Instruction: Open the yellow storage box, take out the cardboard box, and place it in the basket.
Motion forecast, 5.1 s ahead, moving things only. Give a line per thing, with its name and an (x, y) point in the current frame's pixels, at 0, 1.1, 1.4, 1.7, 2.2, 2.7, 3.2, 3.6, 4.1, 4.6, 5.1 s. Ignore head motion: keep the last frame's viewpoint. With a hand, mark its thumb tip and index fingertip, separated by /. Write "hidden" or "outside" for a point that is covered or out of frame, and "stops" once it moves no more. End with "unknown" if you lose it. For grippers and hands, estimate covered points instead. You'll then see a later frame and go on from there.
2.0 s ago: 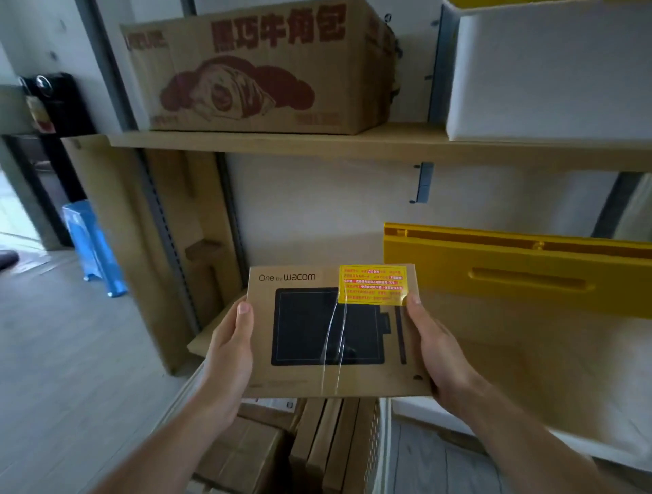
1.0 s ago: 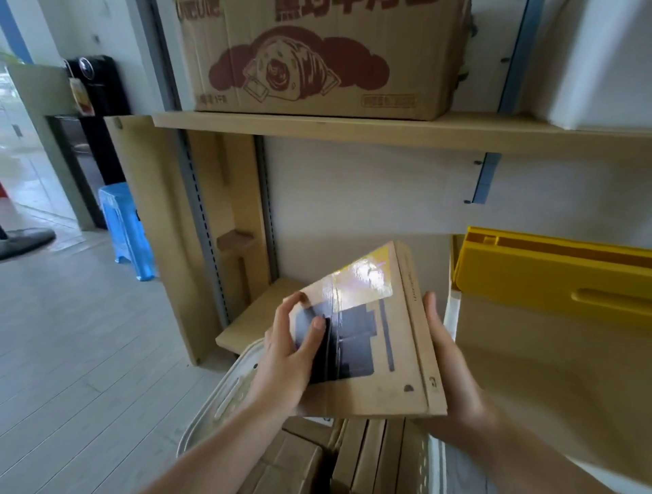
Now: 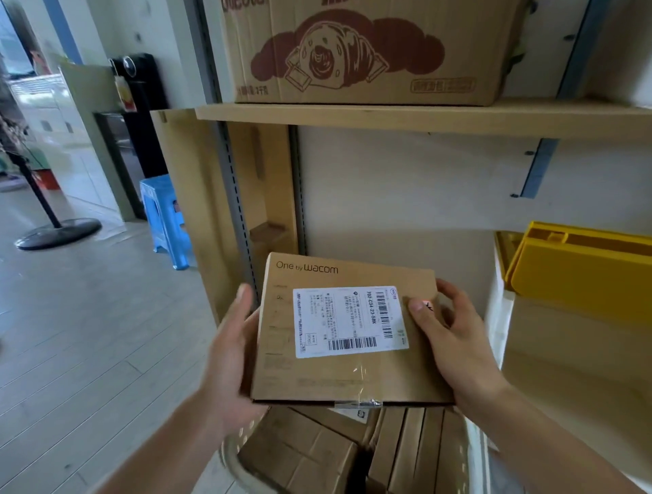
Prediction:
brown Wacom cardboard box: (348, 331) (373, 324) (367, 328) (353, 317) (396, 309) (391, 314) (392, 308) (386, 308) (383, 307) (379, 316) (347, 336)
left hand: (256, 287)/(306, 296) (283, 300)/(294, 293) (275, 301)/(287, 292) (297, 302)/(250, 263) (340, 347)/(324, 305) (336, 321)/(317, 271) (338, 317)/(321, 268) (337, 316)/(318, 267) (338, 318)/(315, 266) (337, 322)/(309, 270) (294, 318)/(270, 288)
right hand: (414, 296)/(427, 275) (417, 321)/(433, 289) (401, 354)/(413, 308) (407, 339)/(419, 291) (424, 319)/(444, 266) (411, 322)/(434, 262) (414, 319)/(434, 264) (412, 318)/(433, 264) (412, 317)/(431, 266) (412, 310)/(426, 279) (393, 331)/(401, 320)

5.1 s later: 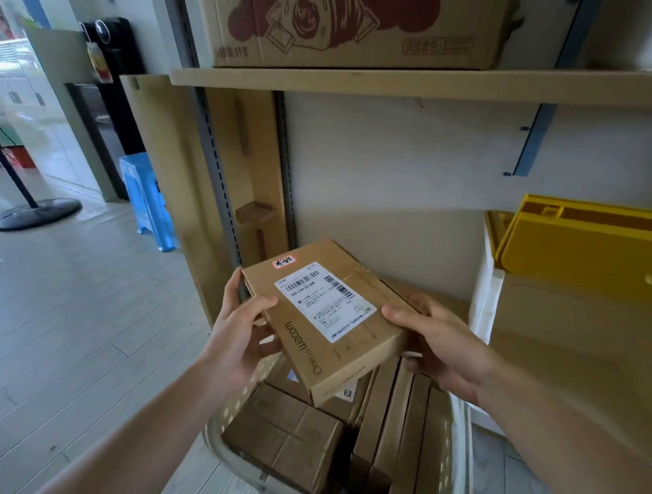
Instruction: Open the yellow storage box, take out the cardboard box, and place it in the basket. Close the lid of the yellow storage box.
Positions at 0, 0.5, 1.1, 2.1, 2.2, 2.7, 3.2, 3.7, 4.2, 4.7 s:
brown Wacom cardboard box: (326, 314) (331, 356) (319, 371) (318, 374) (317, 373) (319, 373) (324, 381) stops
left hand: (277, 298)/(252, 267) (277, 360)/(267, 360) (282, 398)/(273, 357) (285, 396)/(286, 364) (284, 396)/(290, 362) (287, 396)/(291, 347) (322, 374)/(334, 330) (460, 375)/(466, 316) outside outside
right hand: (380, 310)/(389, 299) (371, 337)/(377, 332) (359, 376)/(373, 337) (341, 442)/(353, 354) (345, 444)/(348, 355) (340, 438)/(340, 358) (378, 417)/(378, 344) (529, 421)/(529, 325) outside outside

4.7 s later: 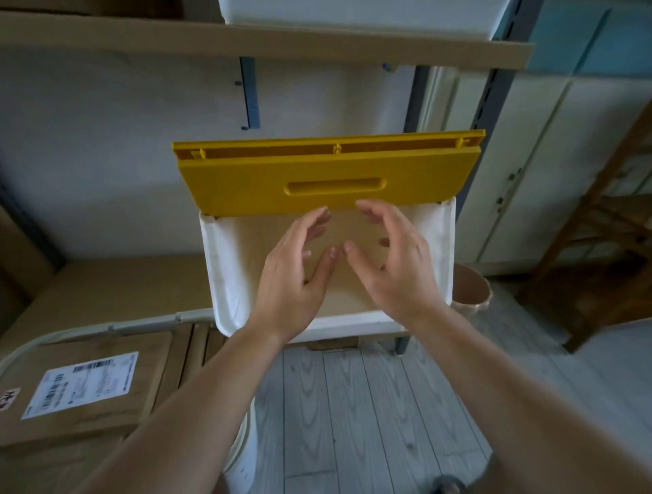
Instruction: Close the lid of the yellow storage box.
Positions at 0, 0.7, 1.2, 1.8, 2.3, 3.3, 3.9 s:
yellow storage box lid: (332, 175) (332, 175) (332, 175) (348, 225) (348, 243) (346, 261) (340, 266)
left hand: (337, 242)/(323, 206) (309, 236)/(306, 219) (225, 209)/(214, 196) (192, 218)/(210, 218) (173, 226)/(216, 221) (247, 191)/(234, 224) (247, 198)/(238, 227)
right hand: (344, 241)/(359, 203) (344, 187)/(346, 201) (352, 202)/(357, 214) (361, 242)/(366, 249) (361, 265)/(365, 274) (363, 305)/(361, 310) (347, 312)/(353, 324)

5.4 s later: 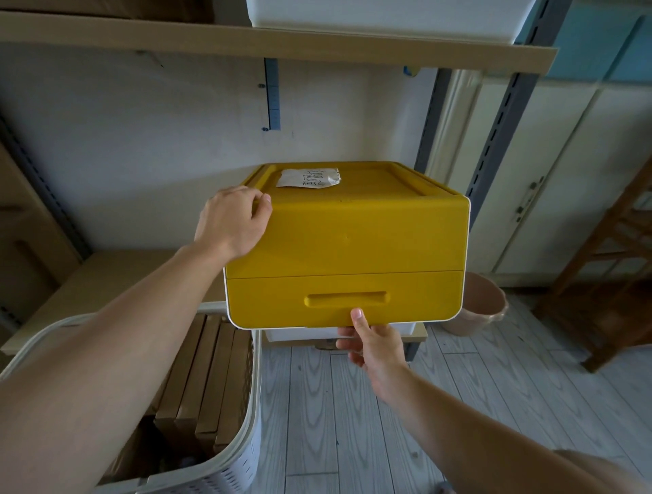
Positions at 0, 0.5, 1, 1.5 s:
left hand: (267, 192)/(265, 205) (274, 204)/(251, 182) (282, 225)/(237, 183) (283, 266)/(249, 199)
right hand: (354, 310)/(345, 324) (358, 303)/(366, 327) (352, 337)/(354, 267) (352, 315)/(355, 256)

